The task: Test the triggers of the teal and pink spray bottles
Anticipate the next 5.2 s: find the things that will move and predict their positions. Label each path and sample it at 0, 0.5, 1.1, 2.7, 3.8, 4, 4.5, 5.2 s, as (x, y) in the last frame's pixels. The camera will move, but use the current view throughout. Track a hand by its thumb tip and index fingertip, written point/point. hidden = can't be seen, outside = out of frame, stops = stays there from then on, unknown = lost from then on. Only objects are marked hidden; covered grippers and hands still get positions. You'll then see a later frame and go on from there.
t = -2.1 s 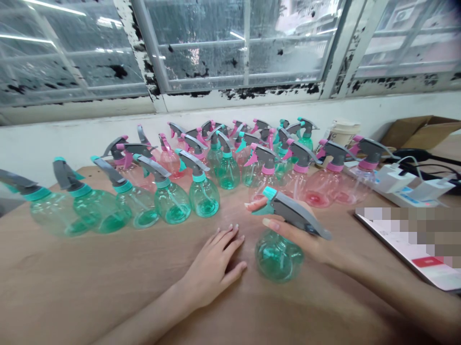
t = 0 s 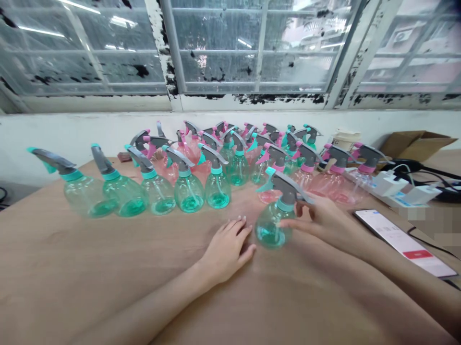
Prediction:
teal spray bottle: (278, 213) (247, 185) (246, 177) stops
pale pink spray bottle: (272, 172) (272, 172) (272, 172) (307, 217) (298, 209) stops
left hand: (253, 246)/(252, 228) (244, 238)/(241, 224) (243, 238)/(240, 224) (243, 236)/(240, 222) (256, 251)/(255, 227) stops
right hand: (279, 221)/(299, 219) (244, 185)/(251, 180) (255, 188)/(261, 173) (296, 198)/(287, 190) (285, 197)/(275, 186) (289, 200)/(275, 182) (287, 198)/(275, 186) (284, 199)/(277, 188)

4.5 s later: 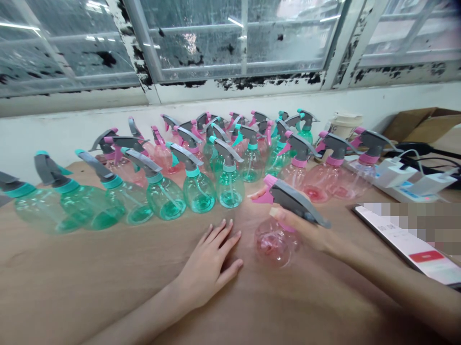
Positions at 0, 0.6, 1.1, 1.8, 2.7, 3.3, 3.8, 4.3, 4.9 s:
pale pink spray bottle: (279, 228) (282, 231) (281, 232) (282, 232) (281, 234) (280, 233) (282, 234) stops
right hand: (267, 210)/(256, 194) (264, 212)/(257, 197) (264, 211)/(264, 209) (265, 212)/(252, 194) (266, 211)/(264, 214) (265, 214)/(262, 213) (264, 211)/(263, 210) unknown

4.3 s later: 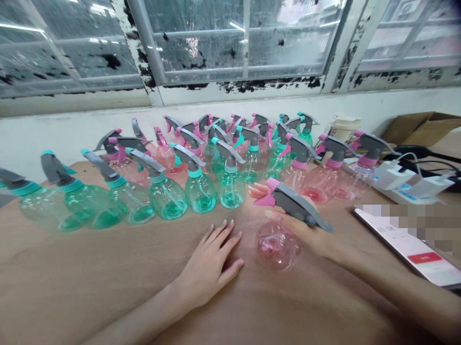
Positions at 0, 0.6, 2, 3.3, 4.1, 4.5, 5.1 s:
pale pink spray bottle: (284, 233) (284, 234) (265, 187) (263, 175) stops
pale pink spray bottle: (296, 173) (296, 173) (296, 173) (296, 175) (364, 315) (354, 313) (286, 270)

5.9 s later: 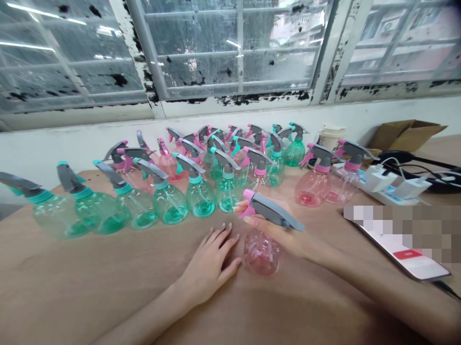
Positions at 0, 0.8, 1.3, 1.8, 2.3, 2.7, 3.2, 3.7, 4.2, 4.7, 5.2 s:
right hand: (247, 220)/(244, 214) (247, 219)/(257, 226) (248, 223)/(243, 217) (248, 220)/(249, 223) (248, 225)/(247, 221) (248, 226)/(243, 215) (249, 221)/(255, 227) (249, 223)/(249, 220) (248, 224)/(249, 229) (248, 226)/(245, 222) (254, 248)/(259, 230)

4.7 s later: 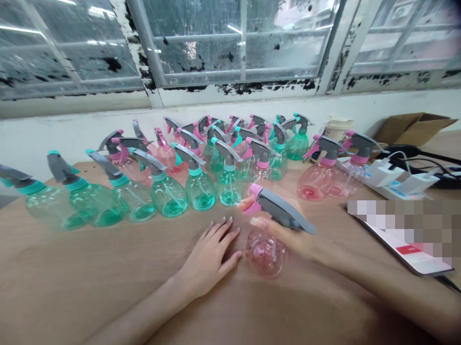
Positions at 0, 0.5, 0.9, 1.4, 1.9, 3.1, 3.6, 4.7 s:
pale pink spray bottle: (269, 238) (265, 244) (270, 247) (305, 195) (292, 175) stops
round pink spray bottle: (318, 173) (318, 173) (318, 173) (318, 173) (318, 173) (326, 177) (311, 261) (266, 286)
right hand: (251, 220)/(247, 216) (257, 243)/(261, 224) (269, 262)/(272, 223) (305, 204)/(311, 183) (290, 185)/(295, 168) (316, 179)/(329, 172) (296, 265)/(321, 239) (261, 225)/(259, 215)

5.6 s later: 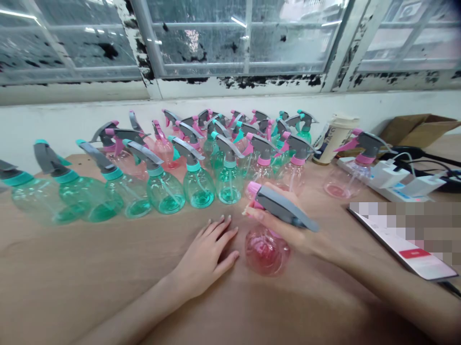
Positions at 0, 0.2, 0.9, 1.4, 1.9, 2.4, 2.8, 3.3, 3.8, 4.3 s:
right hand: (249, 213)/(260, 216) (251, 215)/(264, 218) (251, 219)/(249, 208) (251, 214)/(256, 218) (253, 214)/(248, 210) (251, 216)/(259, 217) (253, 214)/(256, 211) (254, 216)/(248, 198) (253, 213)/(268, 222) (253, 216)/(248, 202)

